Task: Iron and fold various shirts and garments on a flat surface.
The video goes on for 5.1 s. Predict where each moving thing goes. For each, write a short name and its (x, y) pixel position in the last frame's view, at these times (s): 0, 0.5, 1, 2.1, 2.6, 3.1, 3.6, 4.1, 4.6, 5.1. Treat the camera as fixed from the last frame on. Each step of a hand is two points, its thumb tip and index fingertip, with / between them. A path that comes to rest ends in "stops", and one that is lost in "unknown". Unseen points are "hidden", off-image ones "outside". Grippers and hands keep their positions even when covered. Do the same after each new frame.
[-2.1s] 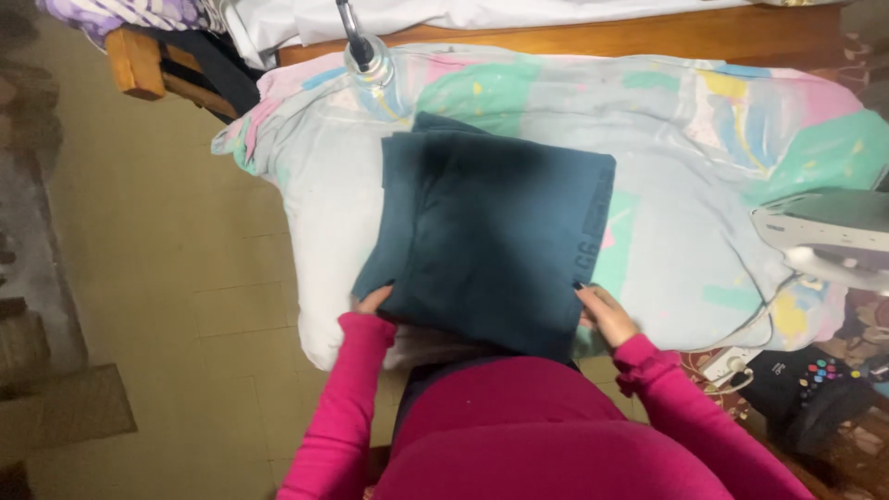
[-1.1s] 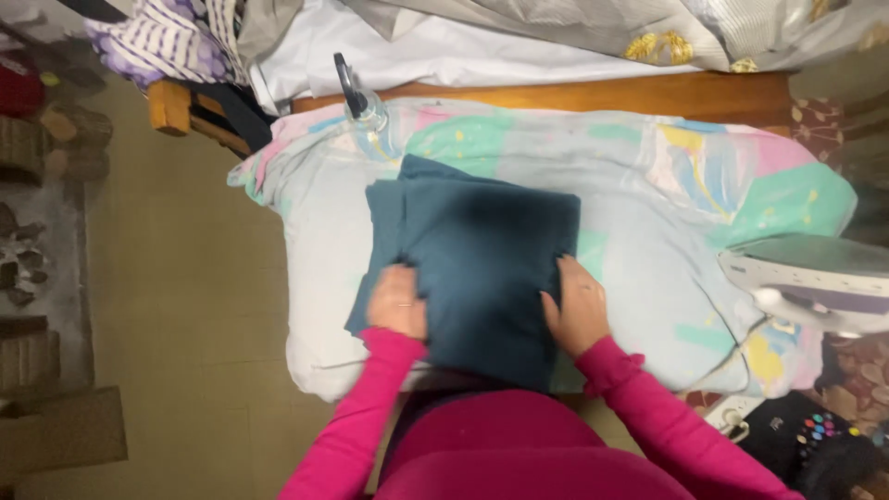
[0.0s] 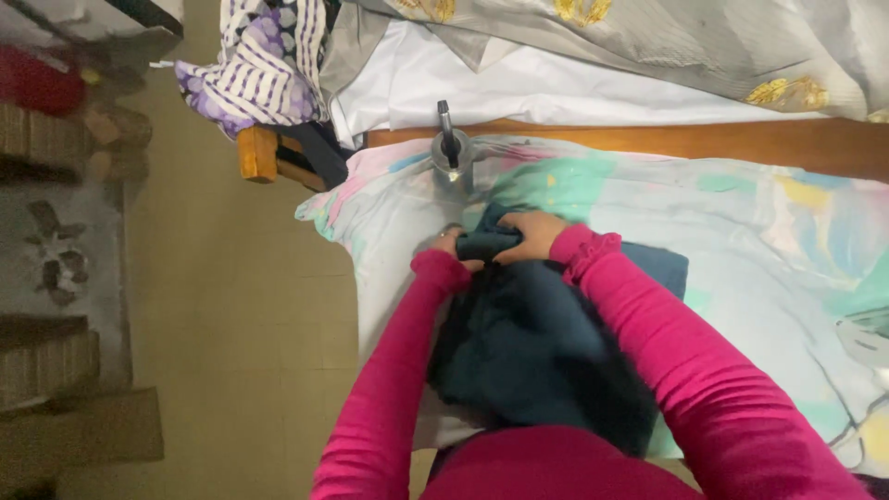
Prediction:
teal NYC shirt: (549, 333) (552, 331) (574, 329) (562, 320) (574, 329) (583, 334) (836, 348) (622, 327) (621, 336) (642, 333)
left hand: (480, 266)/(462, 232) (482, 243)/(479, 224) (544, 269)/(550, 232) (556, 401)/(569, 369) (666, 279)/(699, 264) (672, 292)/(674, 279) (611, 262)/(673, 210) (505, 420)/(519, 388) (522, 288)/(500, 261) (532, 243)/(539, 223)
right hand: (501, 256)/(500, 220) (514, 241)/(516, 240) (566, 242)/(575, 212) (609, 414)/(613, 376) (646, 403)/(641, 393) (632, 413)/(636, 376) outside (717, 469)/(712, 443) (719, 294)/(734, 261) (755, 245)/(751, 233)

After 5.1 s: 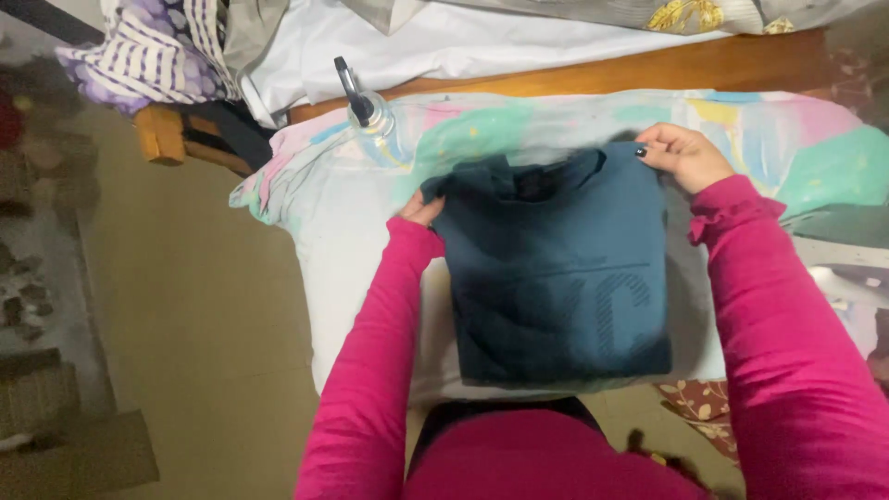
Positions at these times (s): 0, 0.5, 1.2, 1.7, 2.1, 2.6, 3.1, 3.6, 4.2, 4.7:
teal NYC shirt: (556, 264) (555, 260) (521, 260) (507, 265) (540, 266) (545, 261) (553, 265) (563, 257) (569, 258) (552, 275)
left hand: (442, 197)/(447, 176) (436, 206)/(434, 197) (472, 346)/(461, 337) (462, 350)/(452, 342) (456, 328)/(444, 313) (454, 258)/(456, 250) (457, 250)/(450, 248) (456, 176)/(456, 171) (465, 308)/(453, 309) (476, 321)/(462, 296)
right hand: (640, 157)/(635, 147) (635, 163)/(648, 143) (449, 176)/(455, 160) (453, 162)/(457, 147) (684, 226)/(692, 228) (635, 211)/(649, 219) (656, 209)/(648, 203) (665, 159)/(659, 159) (656, 266)/(655, 260) (628, 257)/(613, 249)

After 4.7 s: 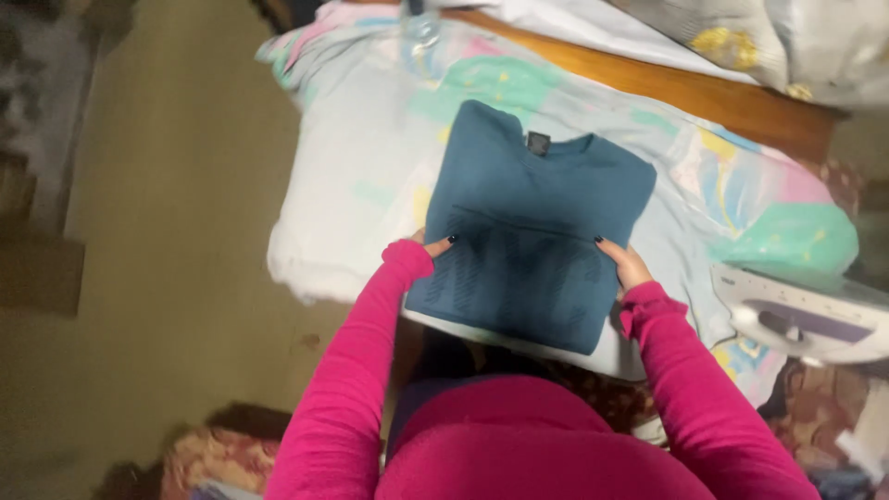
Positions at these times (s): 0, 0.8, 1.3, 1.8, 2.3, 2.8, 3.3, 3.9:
teal NYC shirt: (531, 229) (366, 411) outside outside outside outside outside outside
left hand: (443, 259)/(439, 235) outside/(309, 484) outside outside outside outside outside outside
right hand: (602, 242)/(592, 235) (413, 347)/(410, 352) (273, 465)/(282, 465) outside outside outside outside outside

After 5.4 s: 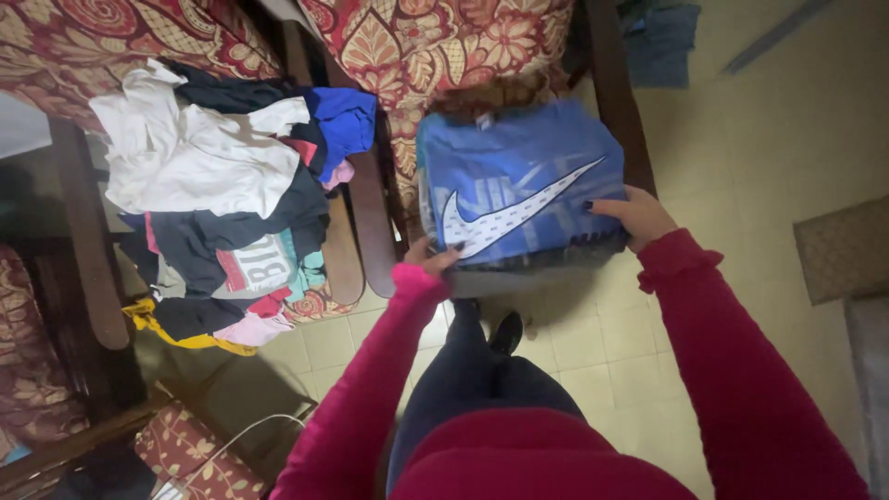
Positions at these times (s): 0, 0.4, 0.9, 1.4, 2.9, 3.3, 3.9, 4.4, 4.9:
folded stack with blue Nike shirt: (521, 194) (396, 193) stops
black money-print T-shirt: (236, 225) (236, 225) (236, 225) (236, 225) (84, 406) (116, 420) (221, 450) (216, 482) (220, 444)
left hand: (456, 252)/(452, 240) (455, 298)/(460, 277) (427, 326)/(427, 329) (493, 404)/(490, 400) (417, 427)/(415, 422) (377, 454)/outside outside outside (358, 464)/(341, 469)
right hand: (597, 201)/(588, 194) (584, 213)/(591, 188) (473, 218)/(468, 208) (441, 309)/(433, 304) (50, 397)/(35, 410) (76, 396)/(68, 411) (33, 392)/outside (26, 420)/(5, 445) (68, 463)/(52, 476)

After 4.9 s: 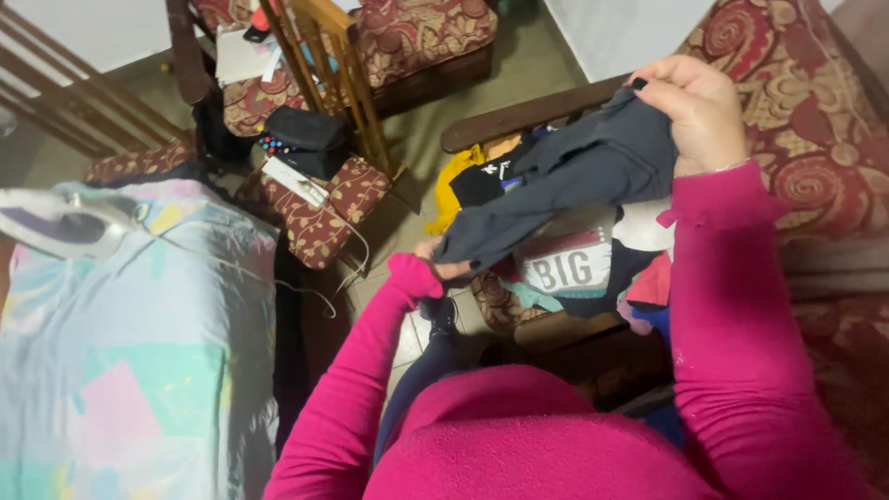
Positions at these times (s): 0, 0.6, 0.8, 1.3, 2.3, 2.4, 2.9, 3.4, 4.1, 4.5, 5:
black money-print T-shirt: (563, 181) (505, 236) (496, 258) (315, 343) outside outside outside outside outside outside outside
left hand: (466, 269)/(463, 250) (426, 252)/(420, 235) (393, 327)/(381, 304) outside/(239, 473) outside outside outside outside outside outside outside
right hand: (645, 89)/(641, 77) (601, 156)/(597, 148) (572, 180)/(568, 166) (331, 211)/(327, 204) outside (14, 421)/(10, 403) outside outside outside outside outside

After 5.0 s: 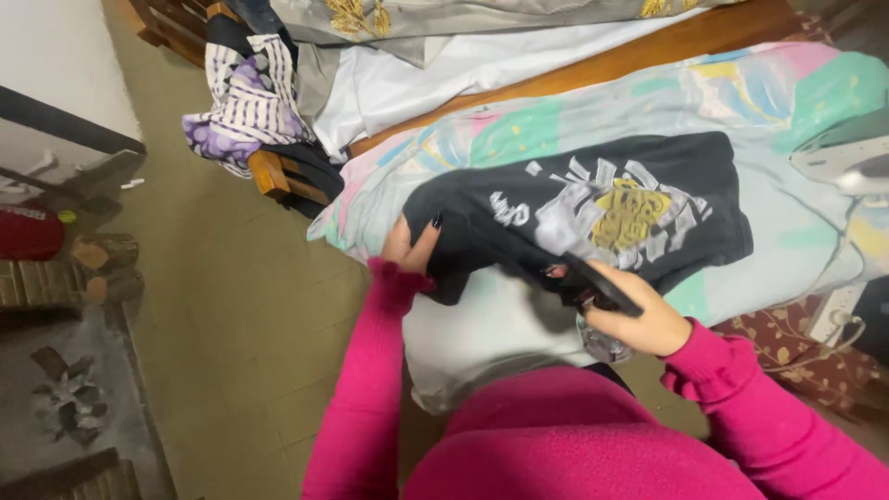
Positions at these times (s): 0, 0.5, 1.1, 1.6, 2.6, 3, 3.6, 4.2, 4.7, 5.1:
black money-print T-shirt: (583, 215) (579, 224) (575, 227) (616, 217) (772, 157) (618, 220) (604, 225) (618, 222) (681, 194) (625, 197)
clear spray bottle with black trigger: (600, 308) (558, 294) (687, 263) (788, 322) outside (838, 273) (672, 287) (785, 312) outside (802, 278)
left hand: (432, 227)/(433, 204) (440, 323)/(436, 315) (453, 310)/(452, 301) (622, 307)/(613, 282) (754, 96)/(754, 78) (475, 256)/(478, 246) (449, 320)/(445, 316) (664, 321)/(638, 290) (655, 204)/(656, 175) (480, 263)/(476, 262)
right hand: (591, 313)/(560, 275) (551, 302)/(545, 269) (666, 237)/(674, 225) (740, 311)/(738, 289) (855, 234)/(854, 207) (778, 266)/(765, 241) (636, 262)/(631, 241) (735, 289)/(736, 276) (821, 287)/(802, 261) (736, 282)/(720, 262)

